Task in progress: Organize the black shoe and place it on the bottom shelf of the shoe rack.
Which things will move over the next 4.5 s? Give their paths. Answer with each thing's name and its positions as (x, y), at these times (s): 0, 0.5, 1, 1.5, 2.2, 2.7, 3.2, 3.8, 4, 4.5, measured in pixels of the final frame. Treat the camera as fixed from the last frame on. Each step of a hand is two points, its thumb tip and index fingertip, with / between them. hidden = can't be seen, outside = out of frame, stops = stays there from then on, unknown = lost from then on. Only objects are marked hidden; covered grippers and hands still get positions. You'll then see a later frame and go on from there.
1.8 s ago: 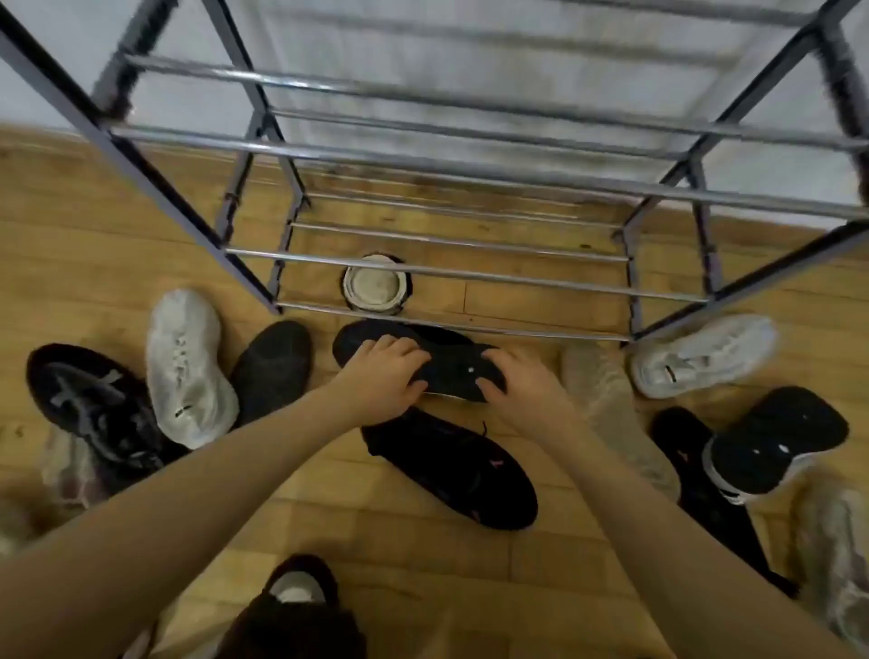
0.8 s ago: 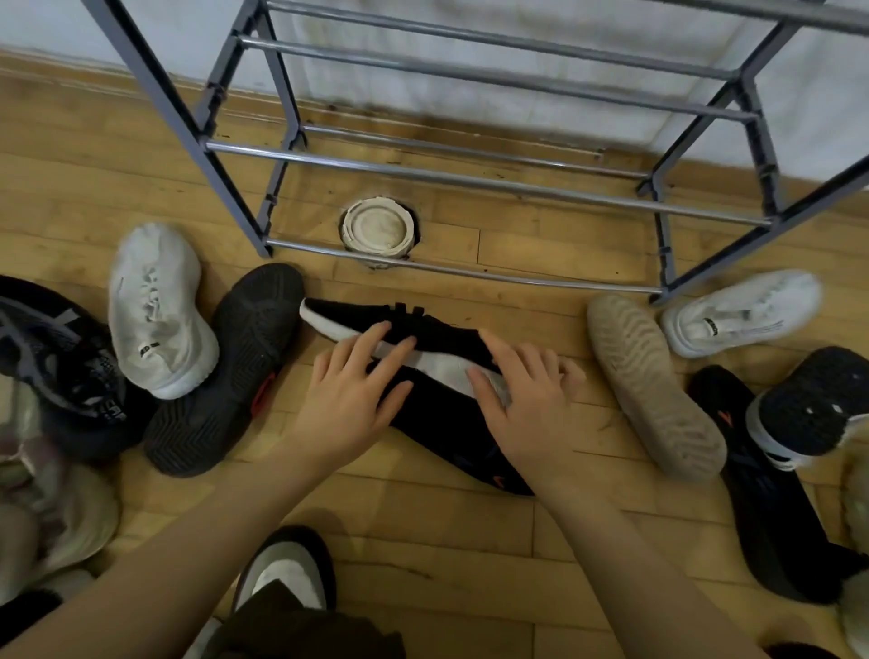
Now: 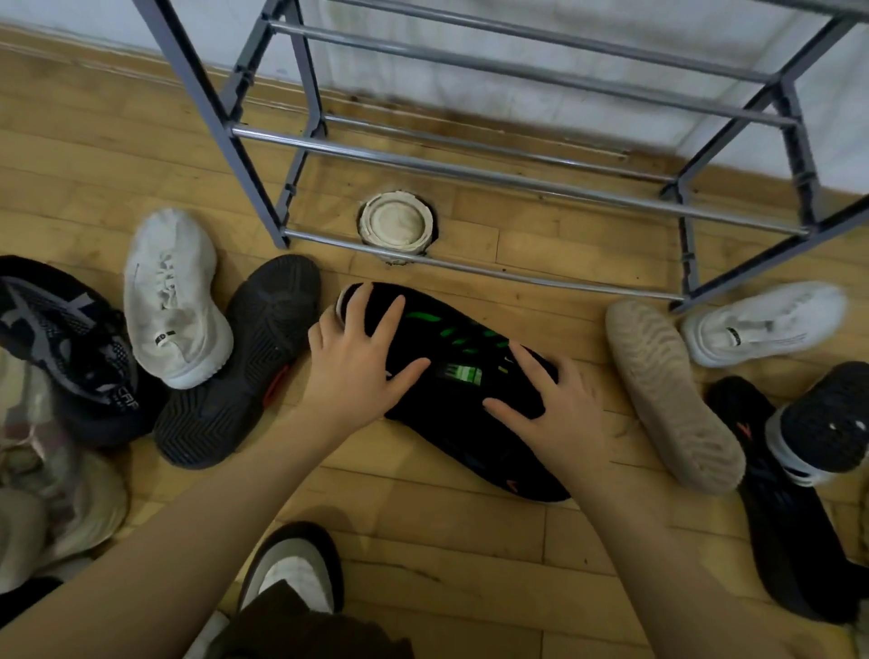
black sneaker with green stripes: (445, 353) (541, 365) (541, 369) (569, 387) stops
black sneaker with red tabs: (244, 360) (244, 360) (244, 360) (244, 360) (254, 365) (277, 347) (420, 347) (336, 323) (314, 322) (306, 323)
left hand: (423, 355)/(393, 303) (543, 348)/(550, 298) (465, 353)/(454, 318) (259, 375)/(248, 339) (258, 306)/(256, 276) (258, 318)/(262, 271) (442, 392)/(411, 268) (333, 319)/(308, 252) (297, 318)/(278, 272) (274, 327)/(250, 278)
right hand: (489, 395)/(511, 339) (580, 429)/(597, 378) (527, 385)/(542, 351) (320, 335)/(327, 301) (288, 318)/(295, 273) (318, 314)/(334, 254) (460, 339)/(485, 278) (339, 290)/(327, 260) (354, 305)/(347, 278) (317, 313)/(334, 274)

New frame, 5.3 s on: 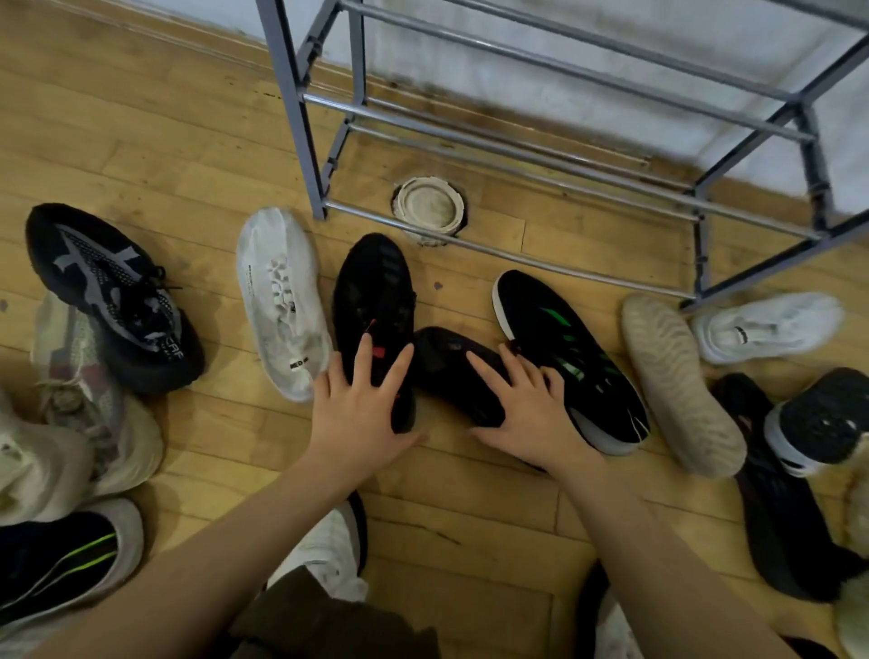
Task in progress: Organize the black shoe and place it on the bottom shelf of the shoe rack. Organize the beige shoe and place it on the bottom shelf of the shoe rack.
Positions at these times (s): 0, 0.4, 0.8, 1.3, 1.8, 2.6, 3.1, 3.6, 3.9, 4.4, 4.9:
black sneaker with orange marks: (468, 380) (478, 381) (455, 399) (469, 403) stops
beige knit sneaker: (682, 385) (682, 385) (682, 385) (682, 385) (672, 384) (629, 400) (606, 401) (607, 357) (519, 296) (288, 264) (259, 270)
left hand: (428, 432)/(407, 342) (397, 447)/(389, 365) (394, 435)/(380, 367) (524, 336)/(514, 307) (682, 355)/(682, 330) (663, 367)/(649, 358) (596, 397)/(576, 347) (604, 347)/(598, 291) (502, 317)/(492, 265) (268, 300)/(238, 249) (225, 298)/(206, 260)
right hand: (463, 424)/(472, 346) (465, 406)/(467, 355) (433, 378)/(458, 329) (583, 306)/(588, 274) (711, 351)/(710, 335) (671, 402)/(674, 384) (635, 442)/(655, 381) (633, 404)/(631, 355) (537, 364)/(530, 313) (304, 330)/(290, 287) (260, 324)/(252, 291)

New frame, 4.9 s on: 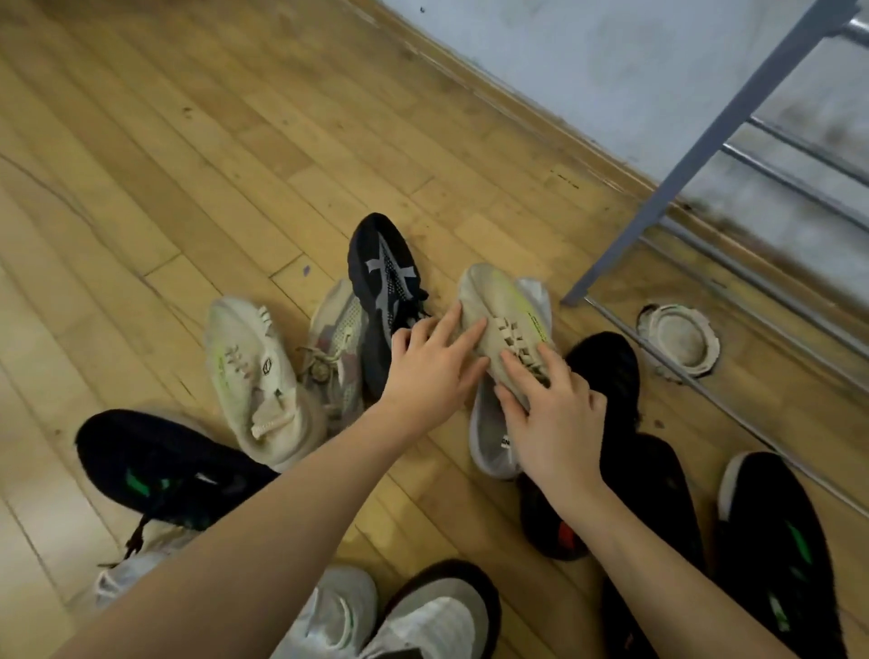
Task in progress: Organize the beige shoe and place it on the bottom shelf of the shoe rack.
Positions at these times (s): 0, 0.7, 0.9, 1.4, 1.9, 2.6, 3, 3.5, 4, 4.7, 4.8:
beige knit sneaker: (513, 337) (548, 389) (548, 389) (548, 389) (548, 389) (539, 384) (562, 380) (744, 430) (780, 368) (757, 321) (761, 322)
beige knit sneaker with tongue logo: (261, 383) (261, 383) (261, 383) (284, 356) (431, 328) (468, 354) (485, 351) (656, 378) (723, 302) (700, 274) (701, 270)
left hand: (486, 355)/(482, 313) (346, 369)/(336, 332) (264, 386)/(241, 350) (257, 387)/(238, 347) (400, 359)/(391, 315) (526, 472)/(501, 385) (525, 465)/(523, 391) (674, 504)/(688, 429) (703, 399)/(746, 346) (687, 350)/(723, 308) (691, 340)/(720, 302)
right hand: (501, 391)/(506, 357) (411, 379)/(412, 342) (312, 383)/(313, 349) (287, 408)/(291, 367) (444, 395)/(454, 349) (524, 460)/(528, 395) (563, 455)/(552, 420) (736, 513)/(730, 469) (760, 402)/(763, 375) (702, 373)/(727, 336) (714, 366)/(732, 335)

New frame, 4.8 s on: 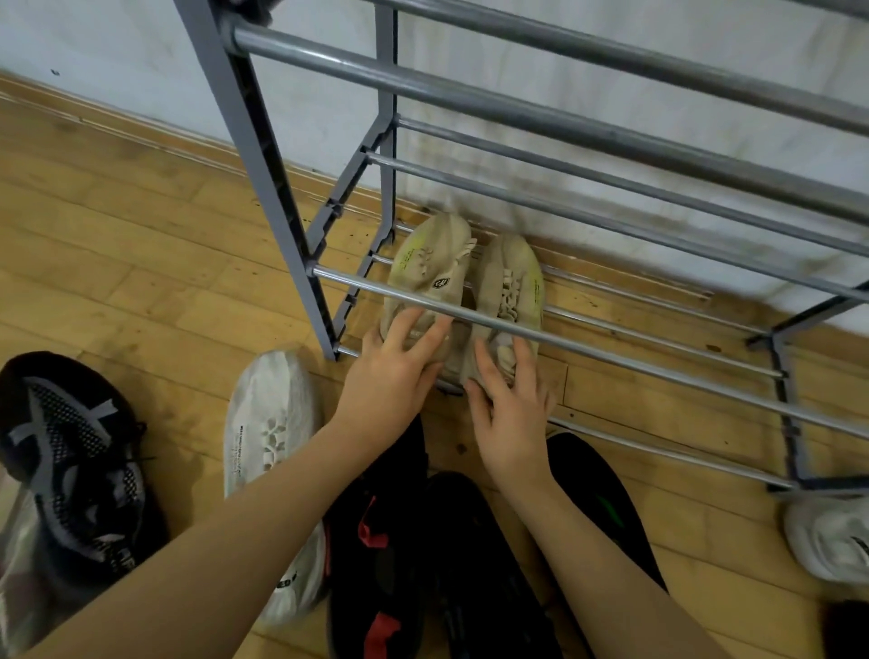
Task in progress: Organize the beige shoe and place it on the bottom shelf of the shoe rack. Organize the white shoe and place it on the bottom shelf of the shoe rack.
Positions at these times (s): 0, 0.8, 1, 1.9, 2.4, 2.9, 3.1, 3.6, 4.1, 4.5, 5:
cream sneaker with mauve panels: (20, 564) (20, 564) (20, 564) (30, 570) (35, 559) (134, 488) (269, 492) (543, 508) (554, 522) stops
black sneaker with gray stripes: (79, 469) (79, 469) (79, 469) (53, 475) (85, 477) (243, 439) (381, 473) (727, 593) (709, 584) (740, 587) (740, 587)
left hand: (437, 363)/(446, 316) (400, 385)/(393, 344) (333, 424)/(325, 389) (26, 616)/outside (75, 638)/(20, 561) (162, 625)/(150, 537) (299, 655)/(293, 543) (588, 642)/(577, 556) (616, 638)/(615, 555) outside/(848, 650) outside
right hand: (471, 379)/(476, 339) (448, 391)/(459, 344) (394, 417)/(402, 369) (22, 612)/(12, 520) (72, 595)/(59, 529) (236, 585)/(234, 503) (390, 640)/(390, 543) outside/(723, 631) outside/(702, 605) outside outside

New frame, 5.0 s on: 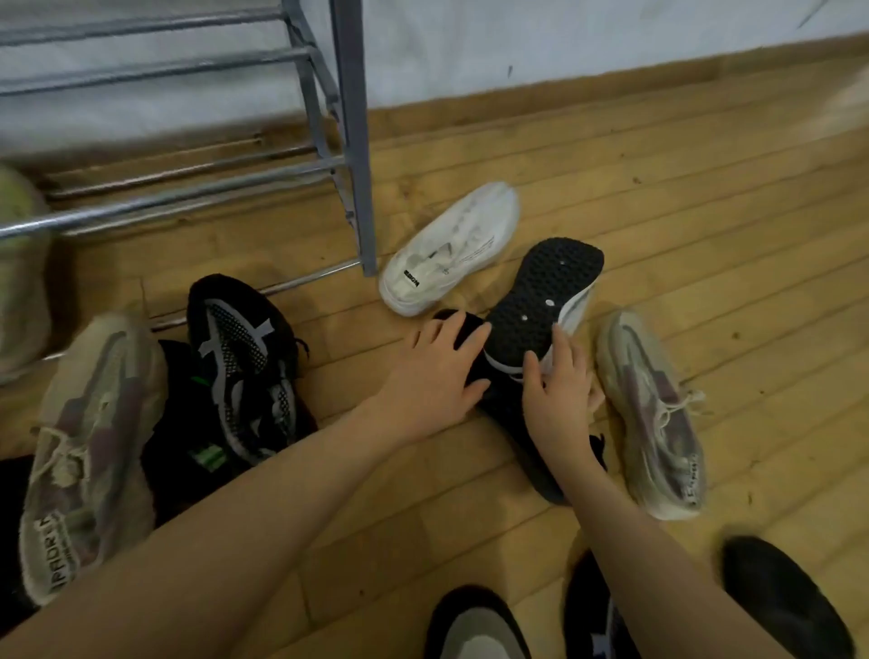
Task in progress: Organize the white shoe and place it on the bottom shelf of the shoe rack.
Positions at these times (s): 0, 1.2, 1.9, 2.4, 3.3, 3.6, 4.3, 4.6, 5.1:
white knit sneaker with black sole: (543, 304) (289, 368) (172, 366) (129, 385) (168, 385) (169, 385) outside outside outside
left hand: (489, 372)/(488, 310) (208, 522)/(201, 425) (30, 529)/(12, 457) (56, 529)/outside (0, 494)/(66, 405) (41, 456)/(79, 389) outside outside outside
right hand: (531, 351)/(555, 320) (237, 482)/(269, 396) (75, 465)/(48, 425) (36, 444)/(50, 383) (69, 549)/(68, 446) (68, 536)/(67, 463) outside outside outside

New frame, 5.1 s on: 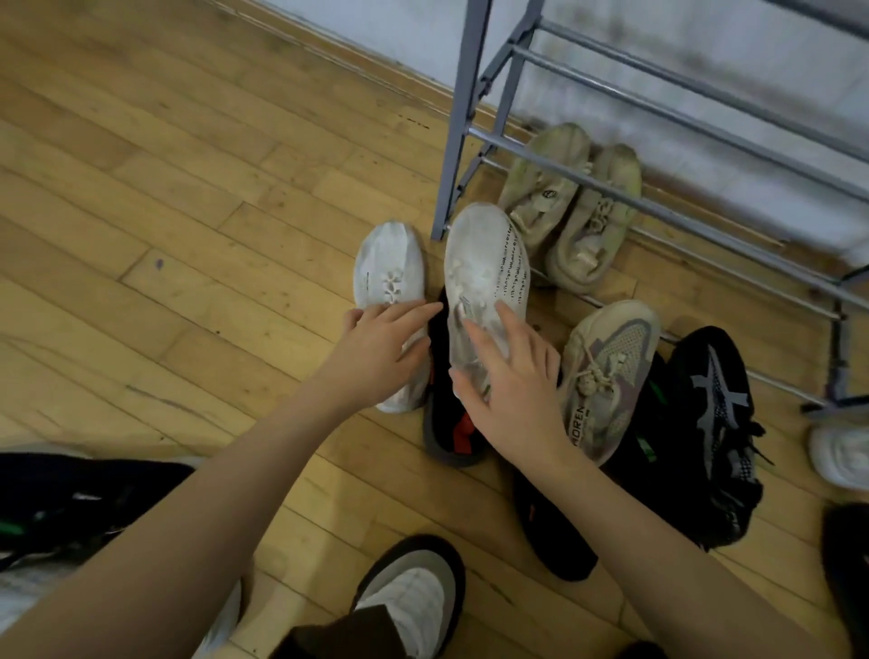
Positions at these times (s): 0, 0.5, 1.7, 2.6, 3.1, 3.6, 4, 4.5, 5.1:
white knit sneaker with black sole: (61, 598) (61, 598) (42, 625) (243, 401) (422, 352) (396, 332) (398, 325) (394, 320) (396, 313)
left hand: (428, 333)/(444, 296) (234, 329)/(229, 297) outside (169, 295)/(168, 264) (403, 224)/(406, 208) (407, 255)/(390, 226) (456, 377)/(434, 318) (438, 406)/(426, 349) (434, 407)/(428, 343)
right hand: (455, 366)/(468, 323) (281, 333)/(281, 309) outside (244, 298)/(232, 242) (449, 241)/(443, 195) (447, 269)/(446, 243) (469, 374)/(479, 321) (478, 390)/(483, 334) (457, 400)/(466, 346)

